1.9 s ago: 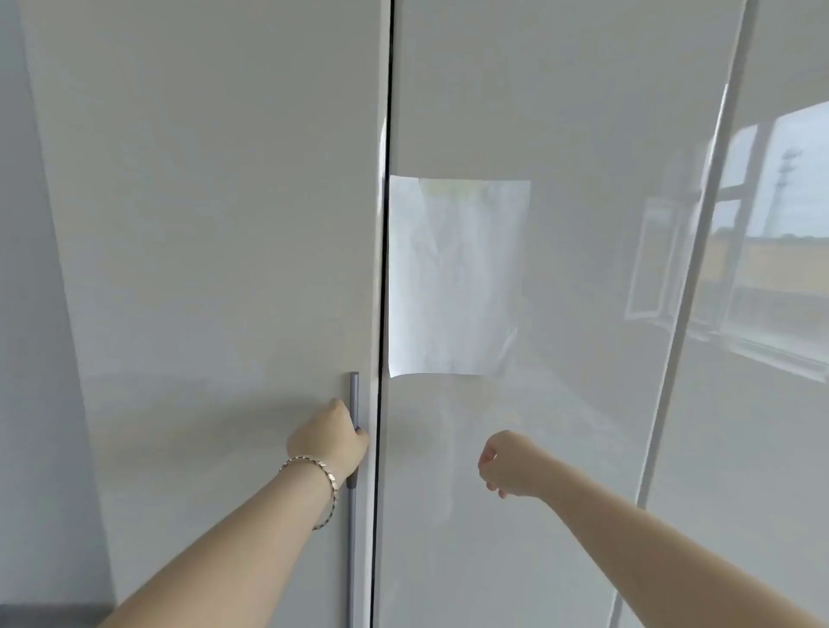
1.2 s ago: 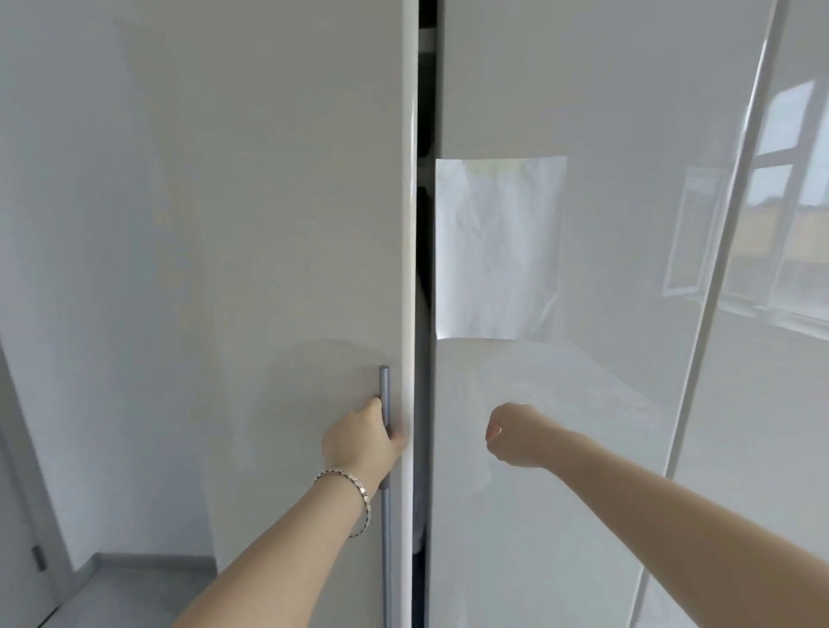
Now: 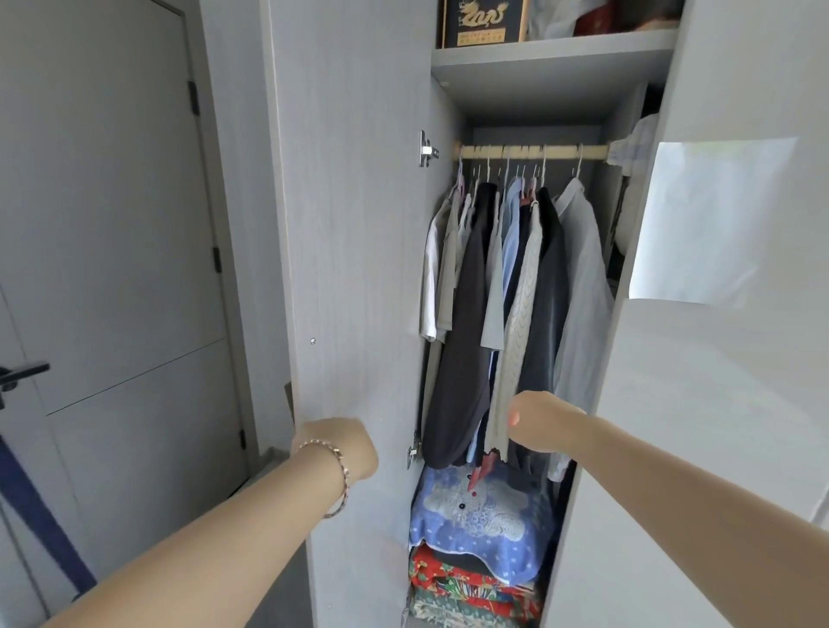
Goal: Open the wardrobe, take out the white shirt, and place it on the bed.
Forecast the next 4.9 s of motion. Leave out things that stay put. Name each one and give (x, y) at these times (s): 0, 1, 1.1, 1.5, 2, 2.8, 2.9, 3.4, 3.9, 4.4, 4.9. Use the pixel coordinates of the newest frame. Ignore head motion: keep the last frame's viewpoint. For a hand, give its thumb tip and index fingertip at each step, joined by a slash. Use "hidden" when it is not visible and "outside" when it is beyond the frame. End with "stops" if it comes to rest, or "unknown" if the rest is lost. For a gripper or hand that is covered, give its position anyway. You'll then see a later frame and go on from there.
glossy wardrobe door: (356, 311) (364, 176) stops
white button-up shirt: (580, 317) (580, 317) (580, 317) (575, 299) (571, 303) (659, 498) (704, 567) outside hidden hidden hidden
left hand: (353, 446)/(351, 456) (511, 225)/(509, 231) (508, 219)/(507, 225) (507, 207)/(503, 215) (515, 213)/(512, 220) (619, 325)/(609, 334) (679, 369)/(657, 384) outside unknown
right hand: (516, 426)/(515, 433) (584, 208)/(586, 205) (579, 207)/(583, 193) (564, 192)/(564, 199) (562, 186)/(563, 195) (742, 352)/(757, 371) outside unknown

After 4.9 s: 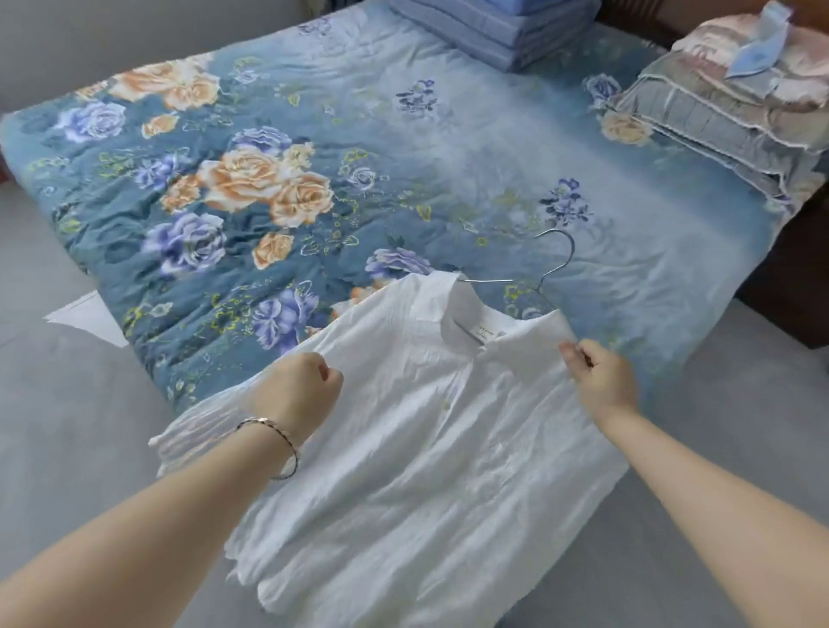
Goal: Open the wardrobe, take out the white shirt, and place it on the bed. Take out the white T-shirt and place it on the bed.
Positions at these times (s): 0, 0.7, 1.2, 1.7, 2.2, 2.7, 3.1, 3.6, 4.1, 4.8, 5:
white button-up shirt: (427, 466) (452, 447) (276, 465) stops
left hand: (321, 366)/(317, 385) (420, 346)/(419, 360) (386, 368)/(382, 385) outside unknown
right hand: (559, 342)/(585, 373) (546, 363)/(554, 381) (496, 383)/(490, 390) outside unknown

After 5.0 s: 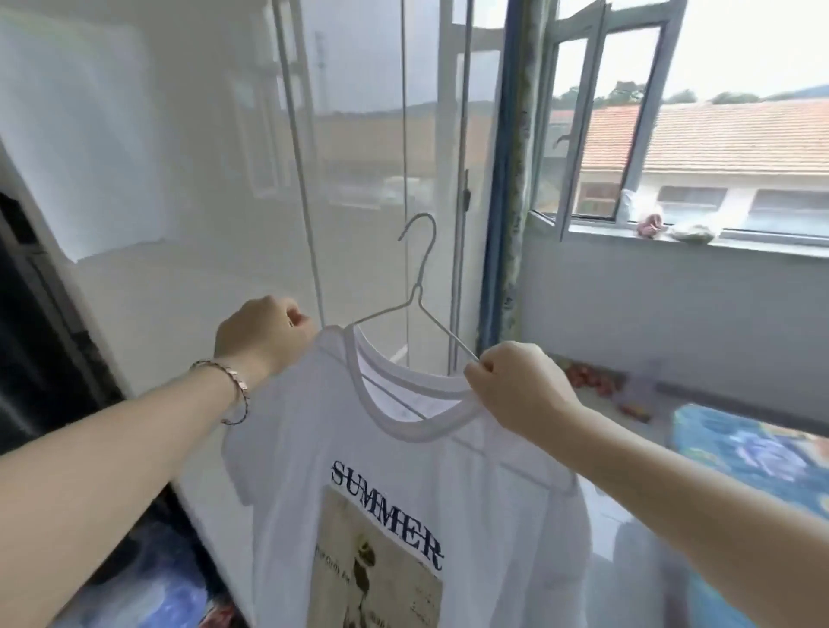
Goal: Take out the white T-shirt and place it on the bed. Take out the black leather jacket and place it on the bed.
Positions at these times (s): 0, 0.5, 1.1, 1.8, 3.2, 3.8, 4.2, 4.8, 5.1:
white printed T-shirt: (402, 505) outside outside outside outside stops
left hand: (311, 325)/(309, 340) (643, 451)/(635, 471) outside outside outside (468, 351)/(461, 362) (159, 310)/(163, 320) outside outside
right hand: (493, 367)/(517, 397) outside unknown

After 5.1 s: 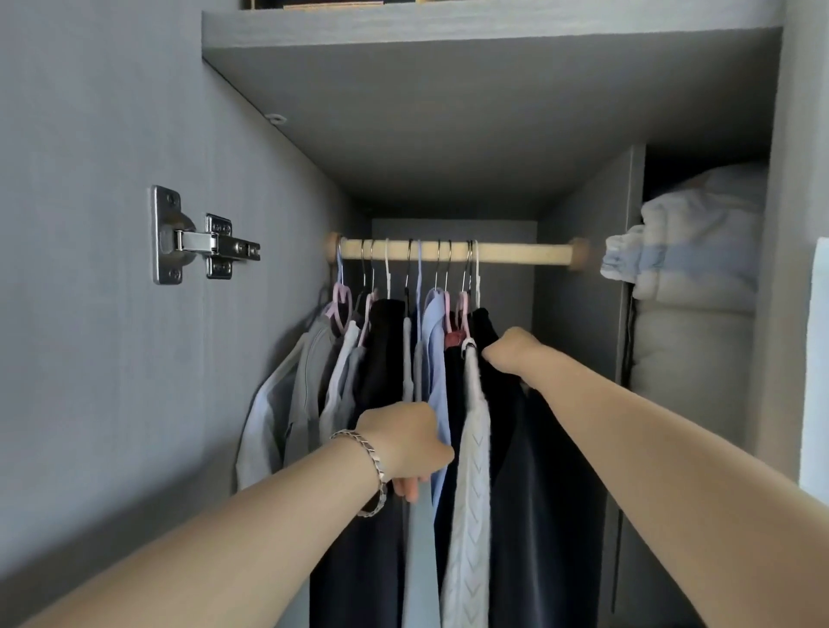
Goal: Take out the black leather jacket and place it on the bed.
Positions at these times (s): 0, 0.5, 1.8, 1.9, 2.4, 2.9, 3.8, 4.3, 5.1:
black leather jacket: (544, 499) (546, 469) hidden hidden hidden hidden hidden hidden hidden
right hand: (489, 353)/(491, 364) (508, 298)/(523, 304) unknown

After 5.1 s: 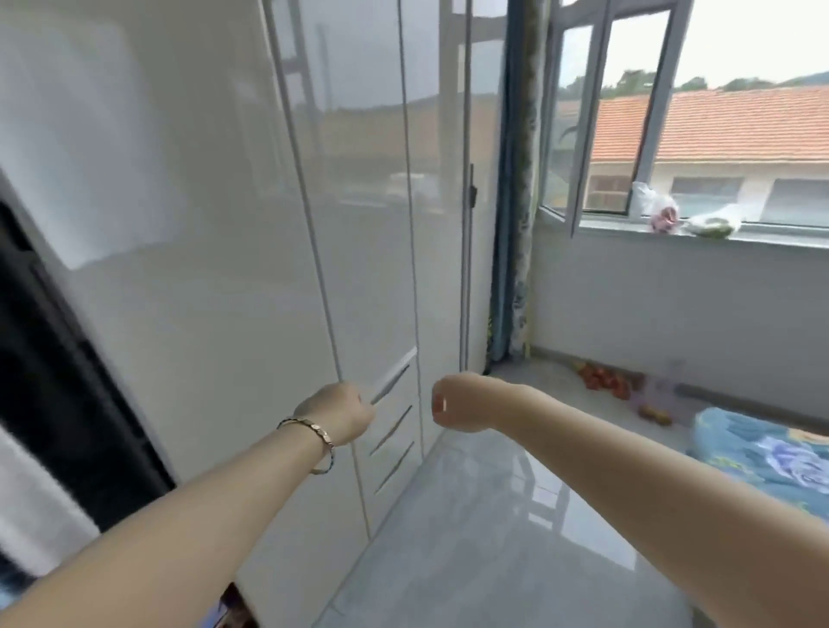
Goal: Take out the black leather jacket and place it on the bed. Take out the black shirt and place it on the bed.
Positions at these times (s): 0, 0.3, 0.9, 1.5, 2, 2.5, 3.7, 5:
black shirt with V logo: hidden outside outside outside outside (37, 388) outside outside
left hand: (370, 410)/(369, 422) (144, 365)/(149, 373) outside outside outside outside outside outside
right hand: (447, 413)/(449, 417) (243, 331)/(247, 342) outside outside outside outside outside unknown

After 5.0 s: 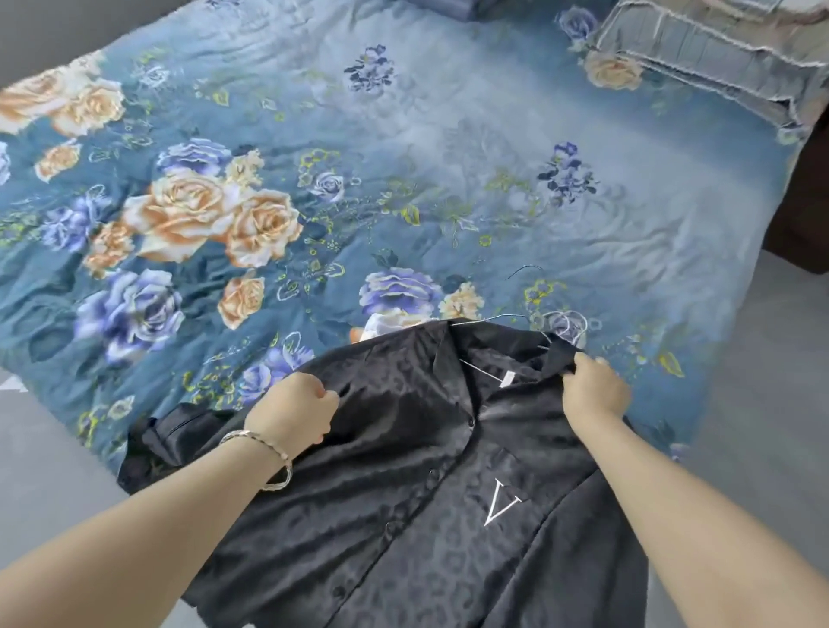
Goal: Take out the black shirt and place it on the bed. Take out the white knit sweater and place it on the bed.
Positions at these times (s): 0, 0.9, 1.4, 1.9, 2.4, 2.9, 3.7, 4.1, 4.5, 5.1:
black shirt with V logo: (434, 499) (362, 495) stops
left hand: (323, 393)/(321, 416) (156, 430)/(161, 446) unknown
right hand: (577, 370)/(580, 369) (300, 395)/(304, 394) unknown

